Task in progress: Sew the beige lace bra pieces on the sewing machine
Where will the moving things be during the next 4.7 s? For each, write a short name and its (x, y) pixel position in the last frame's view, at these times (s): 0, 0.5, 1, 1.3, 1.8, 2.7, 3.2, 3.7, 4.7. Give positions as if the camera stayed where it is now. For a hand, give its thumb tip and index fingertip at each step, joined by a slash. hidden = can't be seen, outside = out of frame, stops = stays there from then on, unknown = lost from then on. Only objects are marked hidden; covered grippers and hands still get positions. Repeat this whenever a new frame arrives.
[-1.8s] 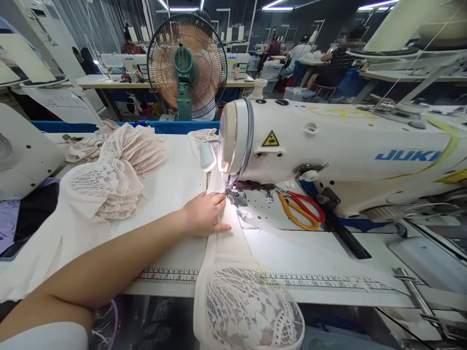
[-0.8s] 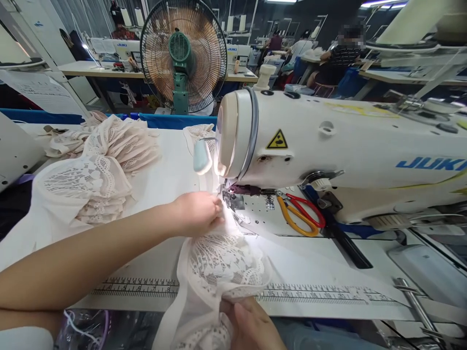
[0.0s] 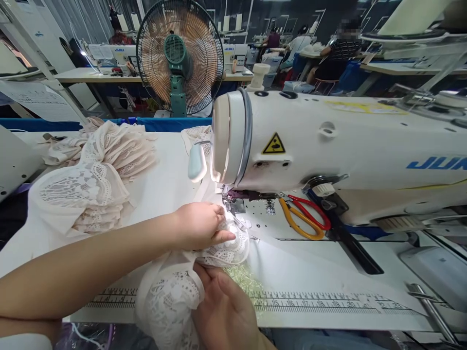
beige lace bra piece: (196, 264) (192, 258) (189, 254) (185, 258) (183, 256) (179, 227) (178, 215) (178, 224) (205, 245)
left hand: (233, 237)/(220, 226) (229, 236)/(215, 219) (218, 232)/(214, 210) (213, 233)/(221, 227) (215, 244)/(227, 241) (212, 210)/(222, 211) (212, 196)/(216, 193) (202, 209)/(199, 215) (204, 226)/(217, 212)
right hand: (222, 273)/(202, 264) (216, 270)/(190, 248) (208, 307)/(198, 260) (249, 236)/(239, 231) (243, 238)/(240, 249) (245, 238)/(233, 233) (247, 241)/(232, 233) (208, 281)/(197, 250) (240, 243)/(226, 231)

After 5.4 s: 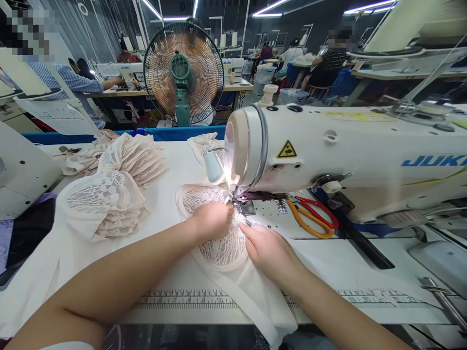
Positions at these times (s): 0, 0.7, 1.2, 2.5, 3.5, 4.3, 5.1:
beige lace bra piece: (221, 245) (227, 241) (220, 223) (225, 222) (228, 209) (229, 204) (227, 200)
left hand: (224, 221)/(227, 221) (230, 238)/(223, 213) (215, 249)/(211, 202) (215, 214)/(229, 215) (233, 222)/(232, 216) (243, 233)/(237, 210) (245, 266)/(250, 244)
right hand: (253, 238)/(239, 228) (268, 256)/(247, 245) (258, 247)/(241, 229) (249, 243)/(238, 216) (248, 239)/(237, 229) (273, 250)/(254, 237) (281, 273)/(260, 272)

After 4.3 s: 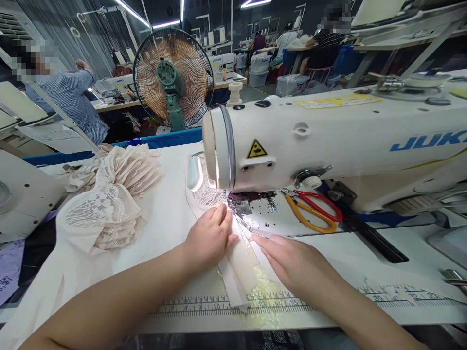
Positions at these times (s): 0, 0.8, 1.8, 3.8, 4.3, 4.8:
beige lace bra piece: (215, 209) (215, 204) (204, 187) (199, 171) (181, 190) (181, 190)
beige lace bra piece: (89, 211) (89, 211) (89, 211) (89, 211) (54, 266) hidden
left hand: (238, 235)/(231, 212) (241, 270)/(245, 246) (229, 234)/(231, 232) (207, 171)/(203, 169) unknown
right hand: (269, 251)/(250, 238) (279, 275)/(257, 275) (260, 251)/(238, 236) unknown

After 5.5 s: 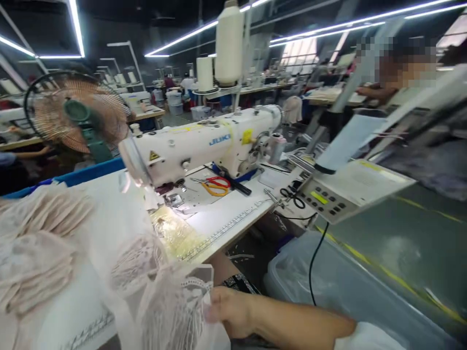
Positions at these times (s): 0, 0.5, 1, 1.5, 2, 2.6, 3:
beige lace bra piece: (161, 297) (168, 293) (174, 290) (174, 289) (173, 279) (179, 268) (177, 271)

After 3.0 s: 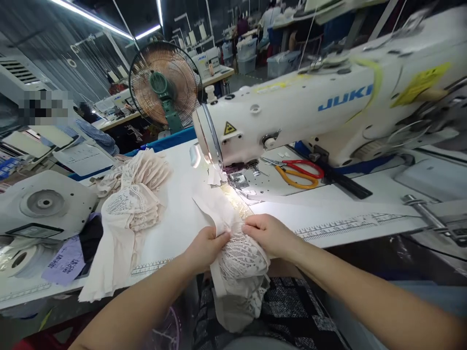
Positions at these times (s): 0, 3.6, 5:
beige lace bra piece: (235, 251) (247, 245) (216, 222)
left hand: (239, 234)/(236, 246) (240, 215)/(236, 209) (237, 205)/(232, 192)

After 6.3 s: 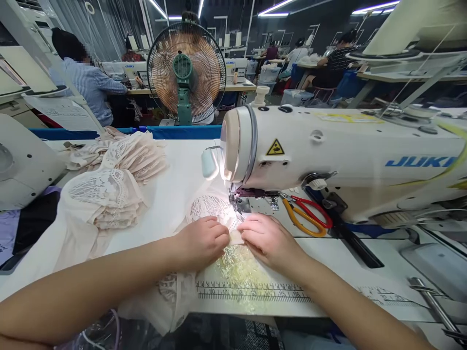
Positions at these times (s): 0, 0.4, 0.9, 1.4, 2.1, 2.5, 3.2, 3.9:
beige lace bra piece: (191, 255) (191, 251) (188, 238) (187, 228) (187, 228) (184, 228) (213, 239) (218, 237)
left hand: (223, 250)/(224, 249) (228, 253)/(238, 242) (226, 229)/(236, 227) (223, 211)/(232, 210) (203, 228)/(217, 229) (210, 225)/(203, 231) unknown
right hand: (246, 234)/(245, 243) (254, 247)/(250, 257) (245, 236)/(245, 240) (245, 233)/(240, 233) (251, 247)/(245, 250) (233, 276)/(220, 262) (233, 246)/(244, 262) (237, 237)/(247, 251)

